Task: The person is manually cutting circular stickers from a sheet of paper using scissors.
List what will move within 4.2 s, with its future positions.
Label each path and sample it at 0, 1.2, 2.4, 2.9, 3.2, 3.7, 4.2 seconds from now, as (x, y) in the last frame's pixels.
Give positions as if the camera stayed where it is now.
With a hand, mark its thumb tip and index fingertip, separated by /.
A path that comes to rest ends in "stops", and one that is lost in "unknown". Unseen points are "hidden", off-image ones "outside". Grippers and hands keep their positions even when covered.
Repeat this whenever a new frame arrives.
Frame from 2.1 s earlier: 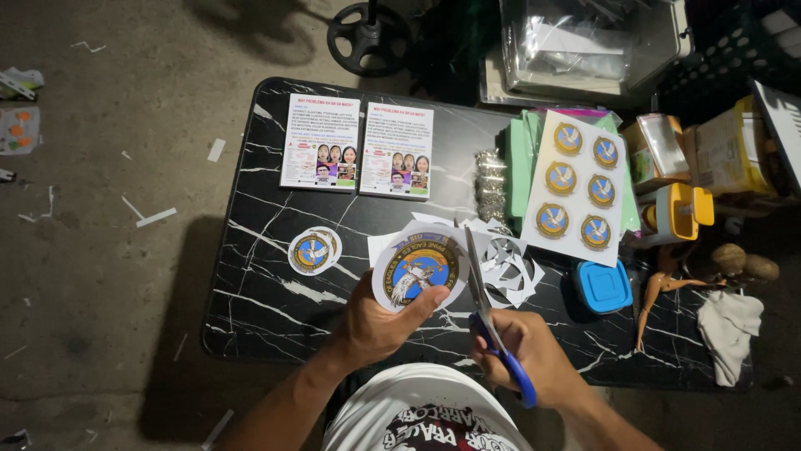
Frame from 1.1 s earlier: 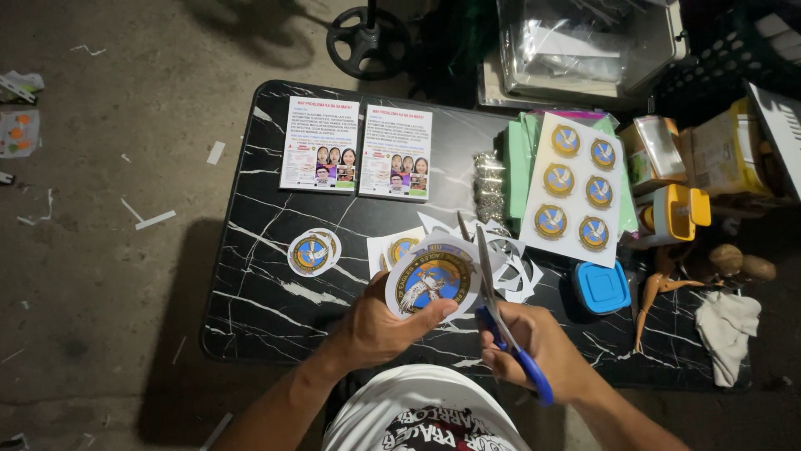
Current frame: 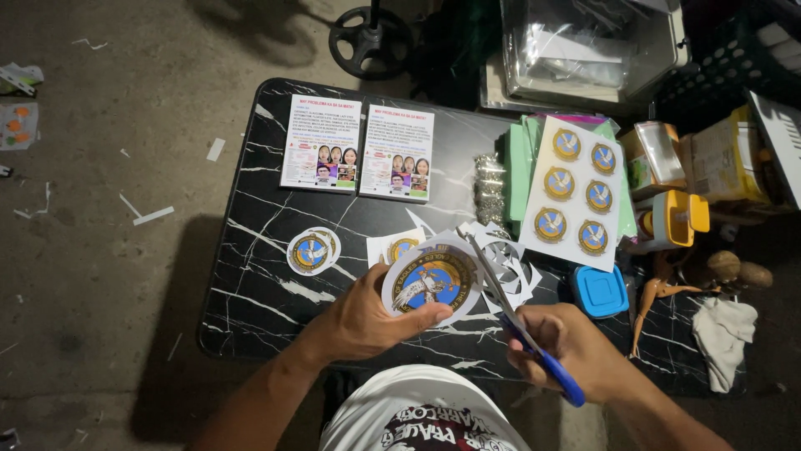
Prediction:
blue-handled scissors: (514, 322) (466, 327) (480, 323) (486, 323) (490, 321) (497, 321) (506, 321)
round eagle emblem sticker: (432, 284) (417, 272) (421, 276) (422, 276) (432, 284) stops
left hand: (446, 315)/(442, 287) (438, 284)/(436, 268) (441, 293)/(442, 275) (442, 296)/(441, 271) (448, 304)/(447, 284) (447, 306)/(448, 291) (447, 309)/(444, 291)
right hand: (511, 364)/(526, 357) (445, 366)/(453, 364) (464, 360)/(472, 356) (472, 365)/(482, 362) (475, 363)/(475, 345) (486, 363)/(491, 354) (501, 368)/(510, 357)

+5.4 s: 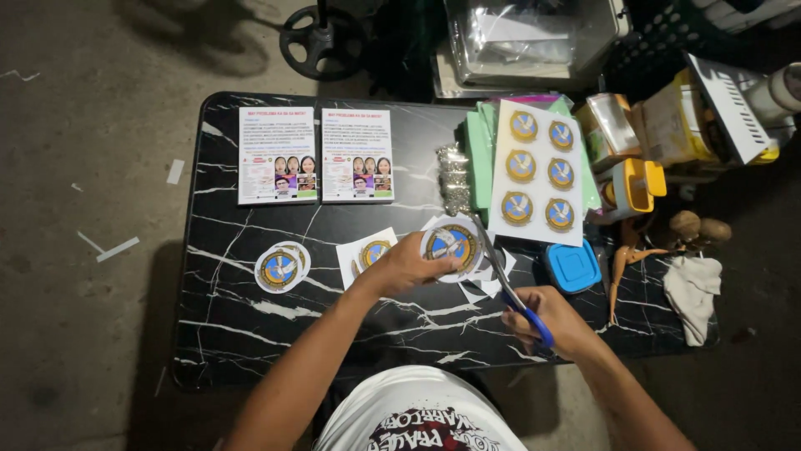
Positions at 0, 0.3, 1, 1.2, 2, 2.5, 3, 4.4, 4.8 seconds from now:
blue-handled scissors: (506, 284) (512, 280) (439, 302) (441, 304) (430, 298) (405, 246) (408, 234) (431, 325) (436, 319)
round eagle emblem sticker: (451, 249) (437, 240) (274, 270) stops
eagle emblem sticker on square white paper: (376, 256) (376, 256) (376, 256) (376, 256) (376, 256) (379, 248) (377, 249) (356, 252) (367, 273)
left hand: (459, 264)/(455, 262) (446, 255)/(442, 253) (280, 275)/(261, 257) (279, 274)/(262, 254) (379, 282)/(363, 231) (377, 281)/(364, 232) (378, 281)/(365, 233) (374, 261)/(373, 248) (398, 287)/(394, 270)
right hand: (503, 320)/(512, 323) (496, 304)/(498, 308) (431, 313)/(437, 317) (431, 317)/(437, 321) (416, 317)/(428, 312) (392, 261)/(400, 251) (405, 253)/(415, 242) (415, 363)/(415, 339) (423, 360)/(427, 345)

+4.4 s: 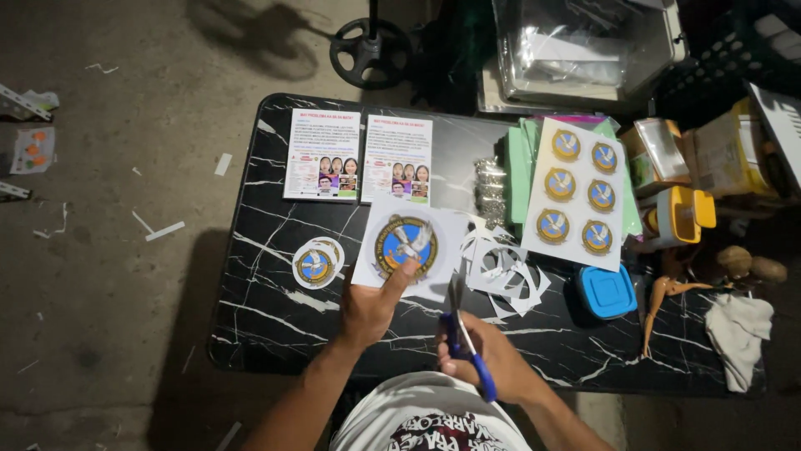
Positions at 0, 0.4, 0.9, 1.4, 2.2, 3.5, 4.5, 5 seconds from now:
blue-handled scissors: (461, 333) (466, 328) (471, 335) (478, 344) (480, 339) (488, 336) (500, 334) (508, 333)
eagle emblem sticker on square white paper: (405, 248) (415, 265) (423, 274) (428, 284) (433, 287) stops
left hand: (410, 265)/(409, 253) (432, 291)/(429, 275) (446, 303)/(442, 287) (457, 310)/(450, 293) (460, 313)/(454, 297) (461, 320)/(456, 295) (458, 321)/(454, 294) (460, 322)/(458, 284)
right hand: (443, 369)/(444, 345) (451, 366)/(455, 353) (452, 374)/(452, 353) (453, 372)/(450, 348) (456, 371)/(454, 359) (467, 371)/(464, 350) (492, 373)/(496, 368) (505, 378)/(511, 369)

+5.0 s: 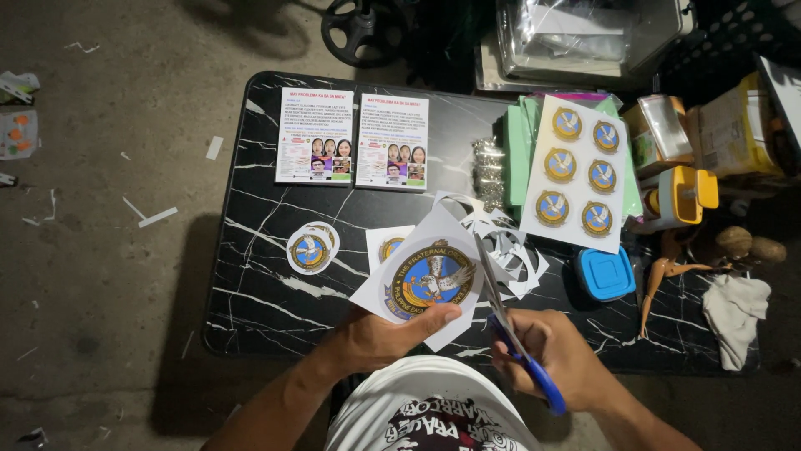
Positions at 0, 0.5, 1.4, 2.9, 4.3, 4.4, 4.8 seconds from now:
blue-handled scissors: (504, 323) (511, 322) (470, 318) (489, 319) (502, 313) (503, 314) (510, 314)
eagle emblem sticker on square white paper: (432, 279) (431, 283) (426, 259) (426, 266) (435, 273) stops
left hand: (455, 315)/(453, 274) (452, 319)/(453, 281) (441, 294)/(442, 288) (439, 302)/(440, 291) (435, 321)/(438, 294) (436, 321)/(437, 293) (432, 326)/(431, 295)
right hand: (501, 369)/(507, 360) (511, 380)/(524, 361) (447, 358)/(449, 348) (475, 355)/(484, 349) (495, 360)/(497, 346) (497, 361)/(499, 349) (505, 358)/(513, 351)

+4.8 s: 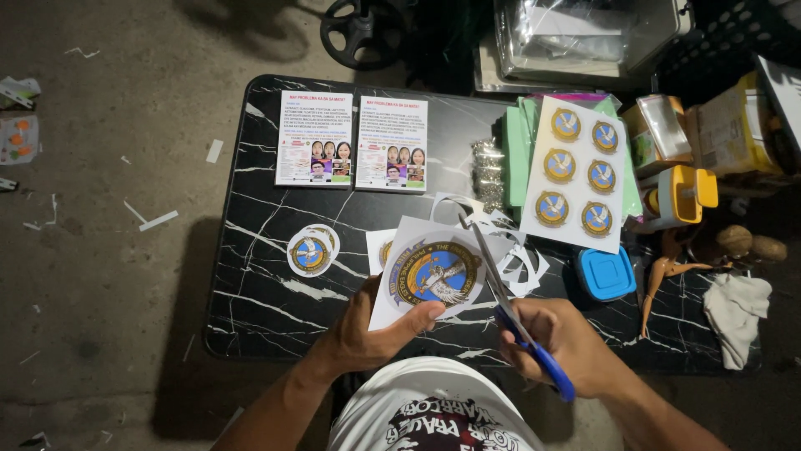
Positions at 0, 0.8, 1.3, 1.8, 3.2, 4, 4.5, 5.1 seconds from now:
blue-handled scissors: (511, 313) (522, 315) (492, 313) (464, 314) (484, 312) (497, 317) (502, 317) (505, 314)
eagle emblem sticker on square white paper: (434, 276) (435, 280) (430, 256) (415, 265) (416, 263) (416, 266) (417, 267) (431, 277)
left hand: (433, 326)/(431, 295) (431, 334)/(427, 298) (445, 337)/(439, 299) (437, 283)/(437, 278) (436, 291)/(435, 276) (431, 294)/(430, 295) (428, 294)/(434, 290) (442, 307)/(446, 290)
right hand: (506, 357)/(514, 350) (527, 363)/(541, 350) (480, 356)/(489, 351) (444, 354)/(449, 345) (477, 356)/(484, 348) (495, 360)/(498, 353) (497, 362)/(510, 356) (501, 360)/(505, 344)

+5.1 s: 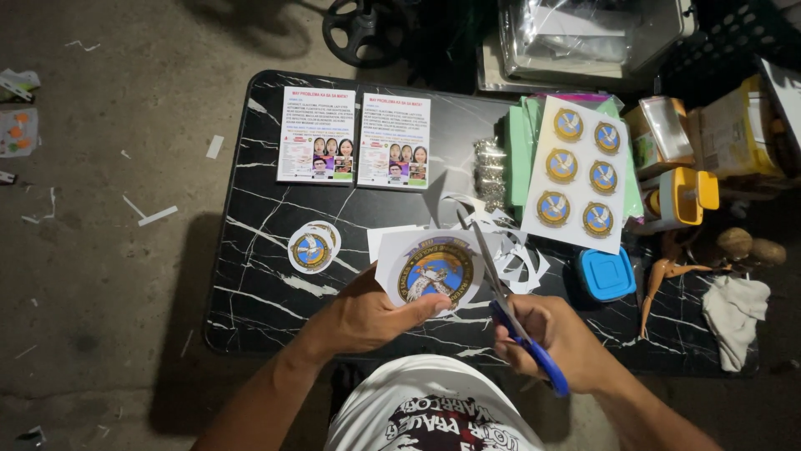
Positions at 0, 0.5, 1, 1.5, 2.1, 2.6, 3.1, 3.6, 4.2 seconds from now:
blue-handled scissors: (507, 312) (514, 314) (518, 314) (470, 314) (478, 311) (485, 311) (494, 311) (501, 312) (501, 309)
eagle emblem sticker on square white paper: (433, 274) (433, 277) (432, 280) (421, 258) (429, 264) (424, 265) (423, 263) (421, 264) (438, 277)
left hand: (444, 305)/(448, 287) (440, 308)/(445, 288) (438, 311)/(443, 289) (439, 272)/(441, 261) (446, 282)/(446, 261) (442, 282)/(445, 262) (440, 283)/(443, 267) (438, 287)/(443, 271) (448, 300)/(451, 285)
right hand: (502, 358)/(506, 342) (517, 357)/(526, 348) (525, 365)/(540, 349) (451, 353)/(458, 349) (462, 348)/(461, 339) (471, 346)/(481, 341) (486, 353)/(495, 346) (495, 359)/(505, 349) (489, 351)/(493, 335)

